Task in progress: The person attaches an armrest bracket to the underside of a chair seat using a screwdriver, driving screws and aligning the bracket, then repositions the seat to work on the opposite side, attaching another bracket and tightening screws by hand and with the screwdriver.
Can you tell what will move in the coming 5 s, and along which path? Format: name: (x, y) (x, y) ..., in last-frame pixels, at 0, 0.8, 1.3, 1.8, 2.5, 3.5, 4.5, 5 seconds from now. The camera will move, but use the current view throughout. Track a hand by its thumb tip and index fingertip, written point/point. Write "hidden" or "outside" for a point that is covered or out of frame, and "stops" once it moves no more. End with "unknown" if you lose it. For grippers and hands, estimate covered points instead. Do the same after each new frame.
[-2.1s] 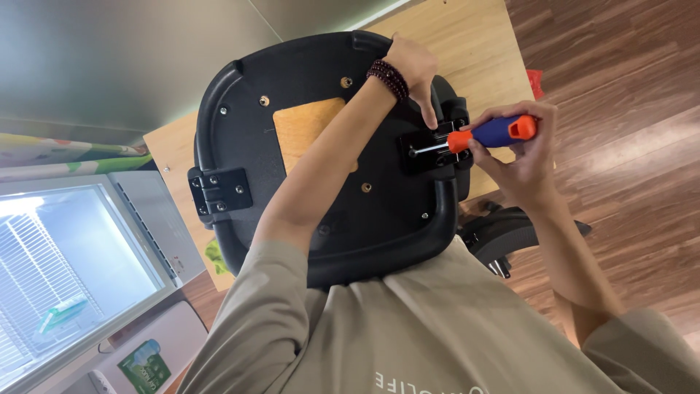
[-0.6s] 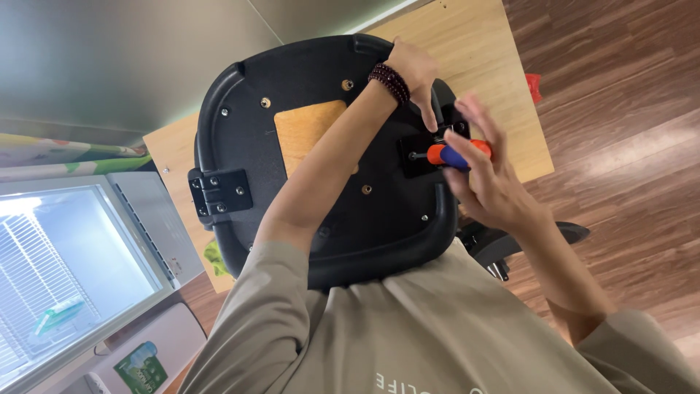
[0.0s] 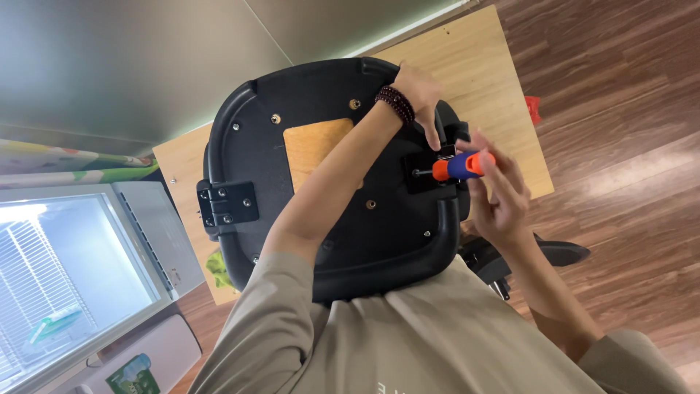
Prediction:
right hand: (467, 174)/(479, 151) (472, 179)/(463, 161) (462, 175)/(475, 148) (471, 169)/(471, 148) (454, 170)/(469, 152) (444, 167)/(477, 148) (449, 170)/(482, 161) (446, 179)/(480, 167)

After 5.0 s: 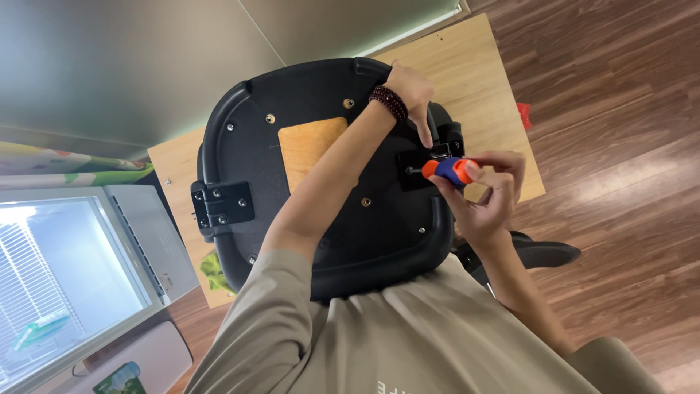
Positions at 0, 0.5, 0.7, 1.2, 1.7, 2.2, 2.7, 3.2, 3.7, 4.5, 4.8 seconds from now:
orange and blue screwdriver: (446, 170) (447, 166) (439, 165) (438, 165) (435, 162) (437, 160) (445, 161) (438, 164) (441, 160) (441, 151) (443, 157)
right hand: (437, 182)/(470, 170) (441, 173)/(476, 160) (447, 173)/(461, 161) (445, 171)/(458, 156) (440, 177)/(453, 150) (432, 168)/(455, 150) (439, 170)/(472, 159) (432, 171)/(459, 164) (454, 174)/(468, 157) (447, 161)/(464, 139) (443, 169)/(472, 151)

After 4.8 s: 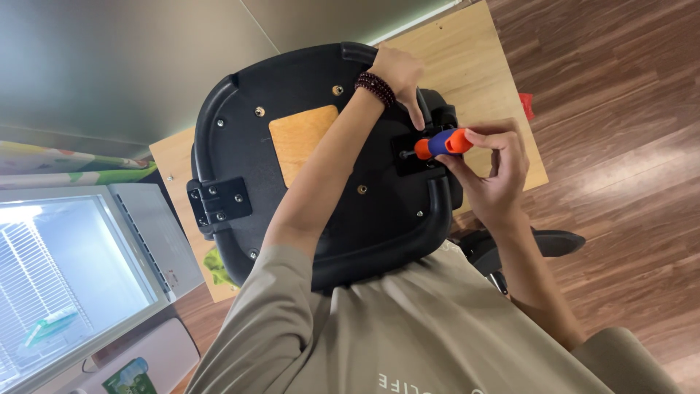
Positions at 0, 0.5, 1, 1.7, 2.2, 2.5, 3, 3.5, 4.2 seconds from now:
orange and blue screwdriver: (440, 143) (434, 142) (433, 146) (437, 146) (437, 148) (433, 140) (431, 143) (425, 152) (428, 149)
right hand: (440, 156)/(469, 137) (437, 154)/(464, 136) (436, 156)/(444, 128) (432, 153)/(463, 132) (430, 154)/(460, 145) (432, 150)/(455, 125) (428, 154)/(452, 138) (419, 164)/(441, 148) (425, 157)/(447, 145)

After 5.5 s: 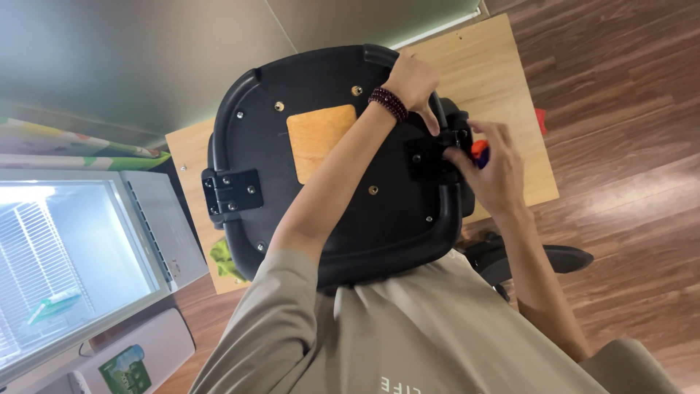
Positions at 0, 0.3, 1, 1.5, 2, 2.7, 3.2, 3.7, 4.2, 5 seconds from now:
orange and blue screwdriver: (480, 153) (454, 167) (469, 171) (480, 176) (485, 170) (469, 170) (469, 166) (473, 167) (484, 160) (482, 137)
black chair seat: (337, 165) (336, 163) (347, 156) (359, 163) (366, 161) (351, 166) (352, 162) (345, 158) (342, 160) (348, 157)
small dark screw: hidden hidden hidden hidden hidden (216, 184) (305, 168) (452, 142) (451, 142) (457, 131)
left hand: (432, 138)/(413, 95) (435, 133)/(420, 81) (156, 180)/(140, 183) (238, 190)/(227, 181) (234, 182)/(229, 175) (222, 183)/(211, 176) (260, 122)/(248, 117) (447, 145)/(435, 146) (434, 138)/(428, 138) (447, 182)/(429, 123)
right hand: (447, 152)/(471, 124) (420, 185)/(444, 128) (436, 184)/(459, 131) (450, 190)/(470, 138) (455, 184)/(475, 133) (439, 184)/(459, 133) (437, 180)/(460, 130) (442, 170)/(457, 141) (457, 148)/(462, 138) (459, 136)/(463, 127)

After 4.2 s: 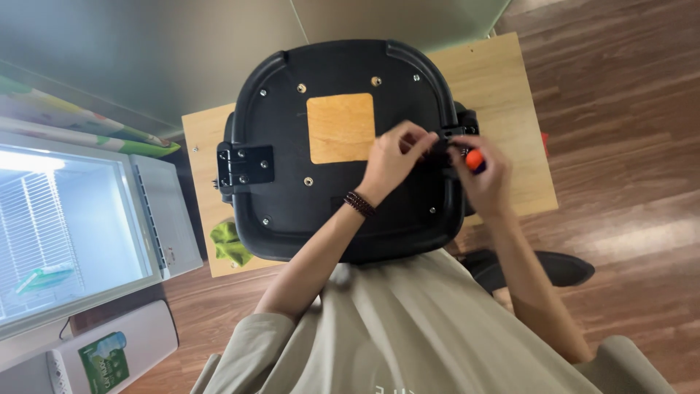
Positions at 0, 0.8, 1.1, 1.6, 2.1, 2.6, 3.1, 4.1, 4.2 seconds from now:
orange and blue screwdriver: (476, 162) (476, 145) stops
left hand: (433, 139)/(427, 140) (441, 184)/(430, 128) (451, 120)/(453, 91) (448, 131)/(441, 91) stops

